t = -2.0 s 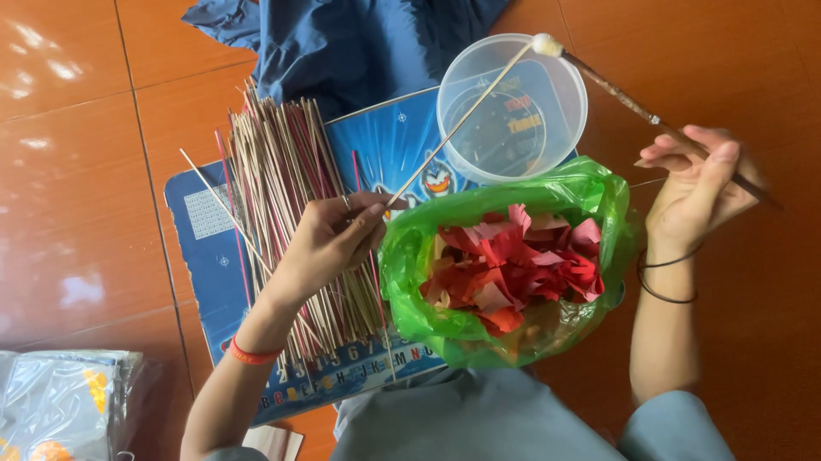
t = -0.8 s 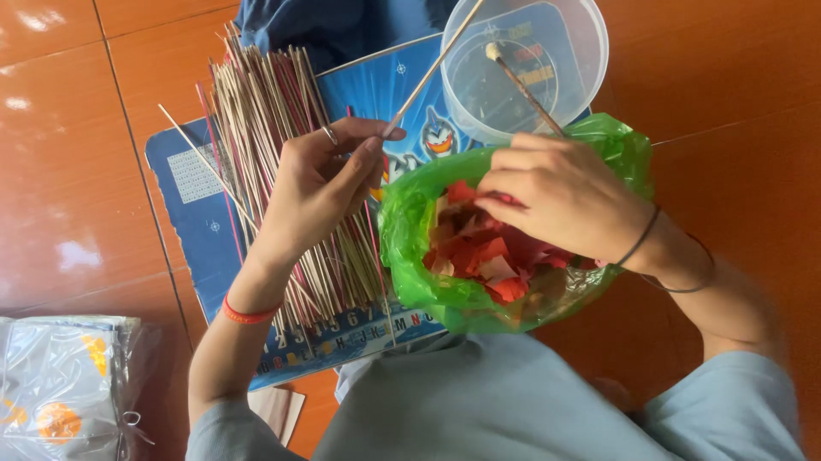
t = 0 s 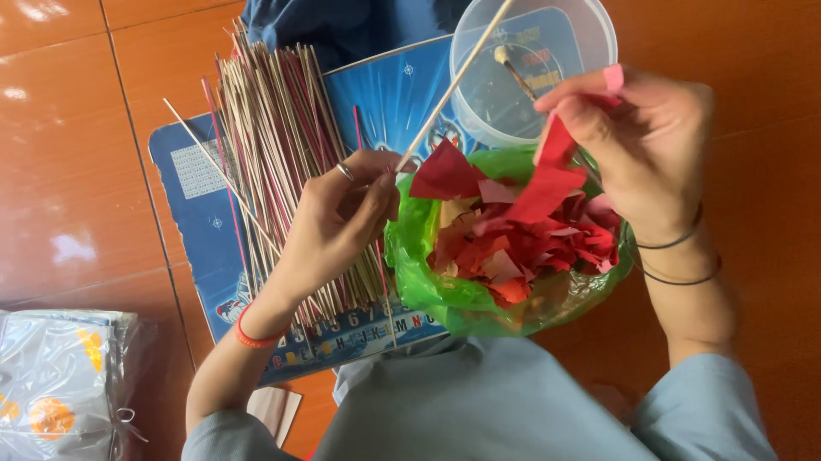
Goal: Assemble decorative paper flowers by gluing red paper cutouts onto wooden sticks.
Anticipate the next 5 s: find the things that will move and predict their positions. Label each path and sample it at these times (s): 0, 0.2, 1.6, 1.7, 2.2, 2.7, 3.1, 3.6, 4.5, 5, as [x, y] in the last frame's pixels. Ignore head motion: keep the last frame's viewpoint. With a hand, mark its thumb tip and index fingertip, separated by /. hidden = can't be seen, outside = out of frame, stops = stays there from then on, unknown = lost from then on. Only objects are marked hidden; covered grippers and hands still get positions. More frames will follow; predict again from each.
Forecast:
thin wooden stick: [452, 87] [466, 76] [484, 83] [485, 83] [492, 81] [476, 86] [492, 35] [489, 14] [462, 123] hidden
fringed red paper strip: [554, 160] [545, 89] [542, 37] [531, 43] [539, 48] [573, 48] [539, 53] [522, 43] [515, 32] [518, 59]
left hand: [389, 178]/[405, 170] [383, 189]/[402, 176] [377, 205]/[392, 190] [377, 205]/[391, 189] [377, 207]/[395, 187] [376, 189]/[388, 169] [489, 55]/[487, 11] [506, 40]/[501, 2] [500, 45]/outside [492, 55]/[497, 12]
right hand: [554, 111]/[548, 110] [543, 43]/[533, 59] outside outside outside/[588, 26] outside/[582, 19] outside/[537, 4] outside/[535, 5] [526, 11]/[511, 12] [535, 17]/[529, 6]

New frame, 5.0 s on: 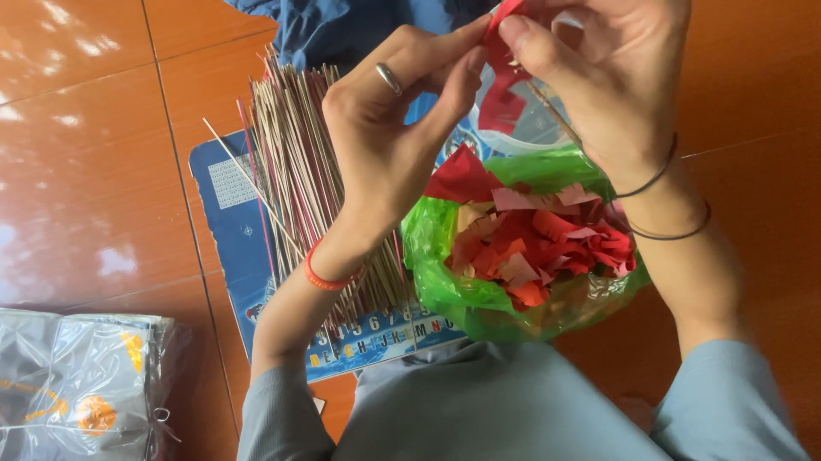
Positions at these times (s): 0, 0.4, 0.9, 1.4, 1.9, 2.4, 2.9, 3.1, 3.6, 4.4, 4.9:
thin wooden stick: hidden hidden hidden hidden [393, 174] [394, 220] [394, 210] [399, 215] [425, 221] [411, 219] [428, 199]
fringed red paper strip: [503, 67] [496, 60] [487, 60] [479, 64] [450, 57] [370, 101] [360, 115] [374, 124] [416, 148] [402, 147] [406, 142]
left hand: [478, 64]/[479, 25] [476, 62]/[475, 19] [472, 60]/[472, 17] [448, 47]/[458, 26] [371, 29]/[396, 64] [334, 119]/[342, 98] [327, 123]/[334, 125] [327, 113]/[336, 112] [392, 135]/[406, 132] [386, 129]/[397, 123] [386, 129]/[395, 121]
right hand: [517, 27]/[511, 18] [513, 21]/[514, 5] [517, 19]/[541, 20] [538, 134]/[539, 93] [389, 278]/[379, 275] [429, 312]/[420, 307] [433, 310]/[437, 293] [448, 306]/[454, 316] [436, 315]/[443, 306] [455, 267]/[460, 238] [421, 204]/[426, 175]

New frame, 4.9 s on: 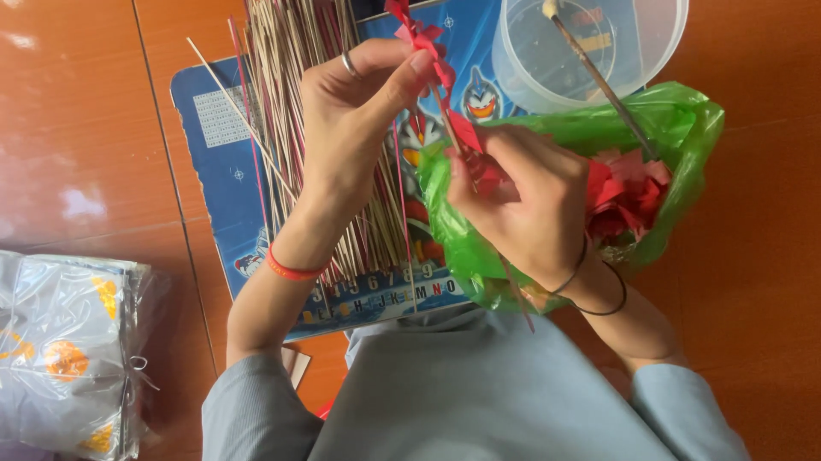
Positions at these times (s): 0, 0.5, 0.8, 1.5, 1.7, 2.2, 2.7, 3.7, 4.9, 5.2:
thin wooden stick: [460, 154] [447, 181] [443, 184] [448, 218] [450, 227] [433, 185] [419, 176] [418, 167] [431, 167] [423, 155]
fringed red paper strip: [444, 83] [489, 111] [466, 115] [458, 135] [447, 145] [421, 91] [396, 70] [390, 67] [378, 50] [383, 45]
left hand: [421, 66]/[432, 57] [428, 83]/[441, 76] [430, 101]/[436, 98] [433, 143]/[438, 135] [427, 142]/[431, 140] [407, 90]/[409, 88] [371, 72]/[373, 69] [359, 69]/[368, 58] [351, 64]/[355, 65] [354, 66]/[360, 57]
right hand: [453, 158]/[465, 124] [517, 142]/[494, 157] [522, 135]/[500, 143] [469, 162]/[461, 124] [463, 164]/[458, 161] [441, 222]/[414, 214] [462, 257]/[445, 261] [484, 275]/[471, 285] [505, 257]/[491, 279] [481, 247]/[477, 250]

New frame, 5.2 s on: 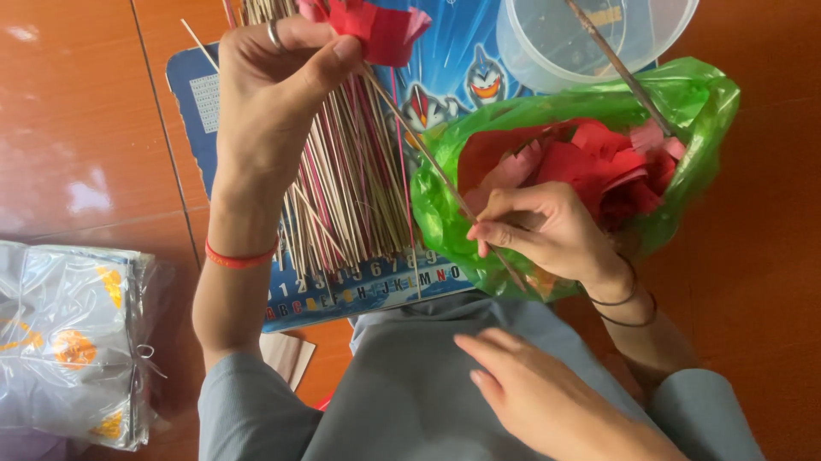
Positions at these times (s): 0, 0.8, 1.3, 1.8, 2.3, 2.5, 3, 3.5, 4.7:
thin wooden stick: [422, 145] [432, 155] [429, 147] [428, 146] [433, 155] [437, 171] [428, 151] [430, 154] [434, 144]
fringed red paper strip: [378, 28] [395, 51] [406, 46] [394, 54] [407, 69] [398, 70] [399, 65] [402, 74] [404, 91]
left hand: [348, 51]/[355, 41] [372, 71]/[375, 62] [372, 61]/[375, 53] [383, 75]/[381, 63] [385, 86]/[385, 77] [388, 91]/[391, 76] [400, 99]/[405, 87] [391, 99]/[393, 80] [407, 114]/[405, 104]
right hand: [483, 239]/[479, 243] [484, 245]/[466, 255] [477, 216]/[459, 220] [457, 218]/[461, 220] [476, 207]/[446, 226] [476, 223]/[459, 242] [458, 208]/[452, 201] [468, 220]/[461, 234] [461, 181]/[460, 173]

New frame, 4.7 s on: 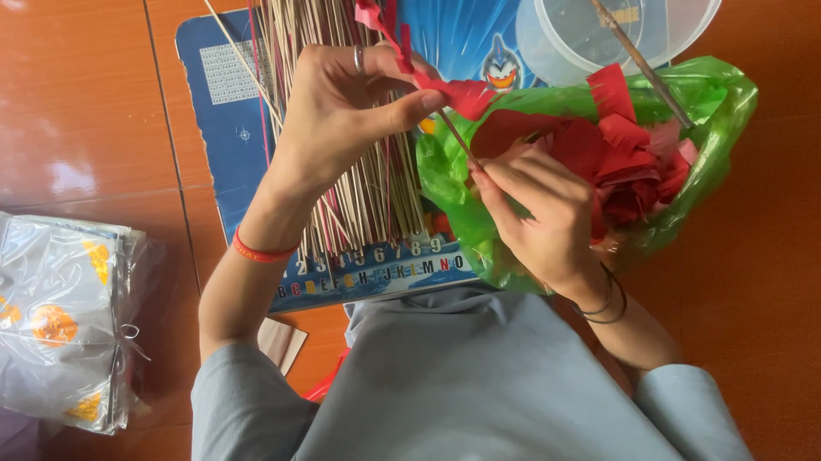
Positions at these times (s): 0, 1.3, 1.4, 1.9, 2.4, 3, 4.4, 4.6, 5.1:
thin wooden stick: [455, 136] [450, 136] [449, 137] [452, 132] [449, 136] [441, 133] [461, 120] [464, 114] [587, 78]
fringed red paper strip: [430, 79] [411, 68] [408, 65] [400, 62] [387, 68] [387, 61] [415, 38] [405, 30] [457, 23]
left hand: [432, 102]/[430, 93] [414, 96]/[416, 80] [413, 95]/[416, 82] [413, 94]/[410, 87] [411, 97]/[407, 87] [408, 98]/[408, 90] [425, 74]/[436, 66] [428, 72]/[438, 62] [444, 100]/[463, 90]
right hand: [479, 174]/[478, 167] [502, 188]/[472, 217] [498, 197]/[478, 229] [499, 167]/[492, 168] [502, 184]/[495, 229] [493, 189]/[479, 205] [482, 163]/[492, 152] [490, 157]/[501, 140] [591, 127]/[562, 146]

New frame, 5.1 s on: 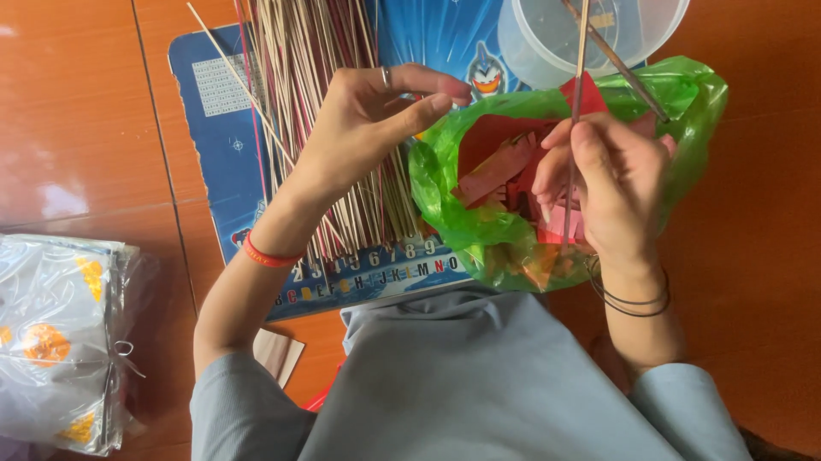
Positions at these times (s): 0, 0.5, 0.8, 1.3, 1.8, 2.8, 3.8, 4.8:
thin wooden stick: [579, 79] [514, 115] [493, 118] [483, 119] [489, 105] [470, 127] [432, 130] [467, 81]
fringed red paper strip: [452, 26] [500, 20] [476, 32] [452, 27] [445, 14] [438, 30] [411, 28] [496, 18]
left hand: [441, 101]/[459, 91] [447, 81]/[475, 67] [444, 68]/[468, 53] [448, 72]/[462, 73] [442, 68]/[451, 61] [444, 79]/[438, 46] [417, 81]/[417, 59] [475, 43]/[483, 35]
right hand: [584, 127]/[556, 146] [540, 156]/[516, 184] [529, 166]/[518, 201] [523, 173]/[511, 204] [526, 164]/[508, 187] [487, 184]/[483, 183] unknown

